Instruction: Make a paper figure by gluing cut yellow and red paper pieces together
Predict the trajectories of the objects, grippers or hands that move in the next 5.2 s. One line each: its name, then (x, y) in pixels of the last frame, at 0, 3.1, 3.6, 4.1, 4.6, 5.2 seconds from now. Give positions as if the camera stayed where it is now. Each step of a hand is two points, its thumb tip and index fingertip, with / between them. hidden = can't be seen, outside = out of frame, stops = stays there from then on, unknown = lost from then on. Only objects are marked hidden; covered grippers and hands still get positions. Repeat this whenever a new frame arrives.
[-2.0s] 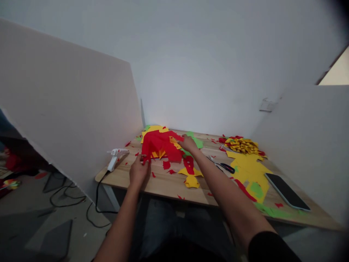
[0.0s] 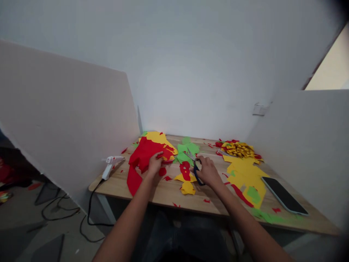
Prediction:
dark-handled scissors: (196, 164) (156, 163) (157, 163) (151, 170) (152, 171) (156, 167)
large red paper sheet: (145, 156) hidden (142, 160) (142, 160) stops
right hand: (193, 168)/(196, 160) (162, 163)/(161, 162) (166, 165)/(163, 159) (160, 173)/(159, 165) (157, 170)/(156, 169) (164, 167)/(162, 163)

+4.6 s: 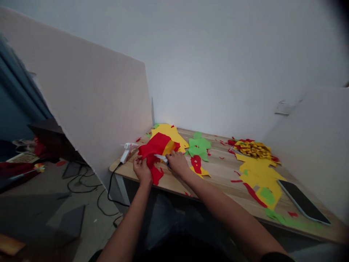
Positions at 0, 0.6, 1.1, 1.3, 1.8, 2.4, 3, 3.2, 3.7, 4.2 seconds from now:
dark-handled scissors: (166, 159) (170, 156) (169, 153) (189, 149) (220, 160) (232, 183) (211, 205) (208, 207) (202, 209) (196, 203)
small red paper piece: hidden hidden hidden hidden (182, 168) (182, 169) (182, 180) (178, 183) (175, 181) (182, 180)
left hand: (144, 157)/(141, 158) (140, 161)/(139, 159) (140, 161)/(138, 159) (140, 155)/(137, 153) (185, 163)/(183, 162) (183, 162)/(180, 164) (186, 188)/(184, 188) (183, 190)/(175, 208) (181, 184)/(179, 190) (181, 192)/(178, 198)
right hand: (169, 159)/(168, 158) (176, 158)/(174, 154) (174, 155)/(171, 153) (193, 154)/(190, 149) (223, 165)/(223, 158) (232, 180)/(224, 178) (214, 209)/(202, 206) (212, 210)/(200, 207) (203, 213)/(193, 211) (193, 208)/(187, 205)

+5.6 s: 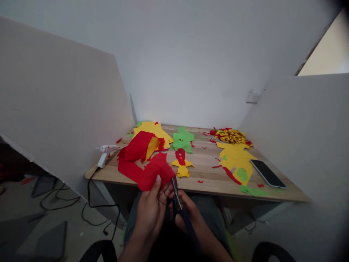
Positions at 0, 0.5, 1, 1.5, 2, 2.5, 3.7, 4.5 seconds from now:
dark-handled scissors: (177, 199) (176, 196) (177, 197) (176, 194) (178, 196) (176, 196) (174, 188) (175, 194)
small red paper piece: (157, 172) (158, 172) (160, 173) (158, 175) (157, 175) (156, 180) (150, 172) (155, 172)
left hand: (165, 174)/(167, 174) (166, 175)/(167, 173) (166, 177)/(167, 171) (162, 178)/(163, 172) (163, 176)/(164, 173) (169, 182)/(167, 175) (158, 172)/(155, 179) (156, 172)/(154, 176)
right hand: (171, 217)/(168, 200) (165, 218)/(167, 200) (169, 212)/(169, 198) (167, 212)/(170, 199) (168, 214)/(171, 199) (167, 217)/(171, 201) (164, 203)/(169, 193) (167, 207)/(169, 196)

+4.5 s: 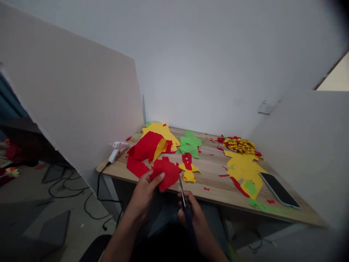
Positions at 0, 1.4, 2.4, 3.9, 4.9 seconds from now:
small red paper piece: (166, 173) hidden (166, 177) hidden (169, 184)
right hand: (176, 209)/(177, 198) (174, 218)/(176, 203) (178, 212)/(176, 201) (175, 217)/(177, 205) (177, 216)/(179, 205)

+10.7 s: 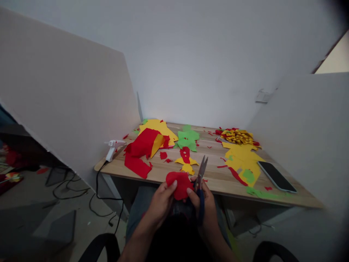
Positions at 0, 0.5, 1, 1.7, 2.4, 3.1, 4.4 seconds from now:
dark-handled scissors: (200, 181) (191, 192) (202, 188) (206, 186) (197, 186) (195, 191) (188, 199)
small red paper piece: (179, 185) (166, 176) (181, 192) (185, 191) (180, 194) (175, 184) (173, 190)
left hand: (180, 182)/(183, 180) (165, 172)/(167, 167) (183, 190)/(184, 183) (182, 188)/(182, 187) (185, 190)/(183, 180) (171, 180)/(176, 180) (182, 190)/(172, 177)
right hand: (186, 187)/(189, 180) (183, 204)/(186, 188) (190, 197)/(193, 184) (193, 194)/(197, 184) (184, 192)/(190, 181) (187, 202)/(189, 185) (187, 214)/(182, 199)

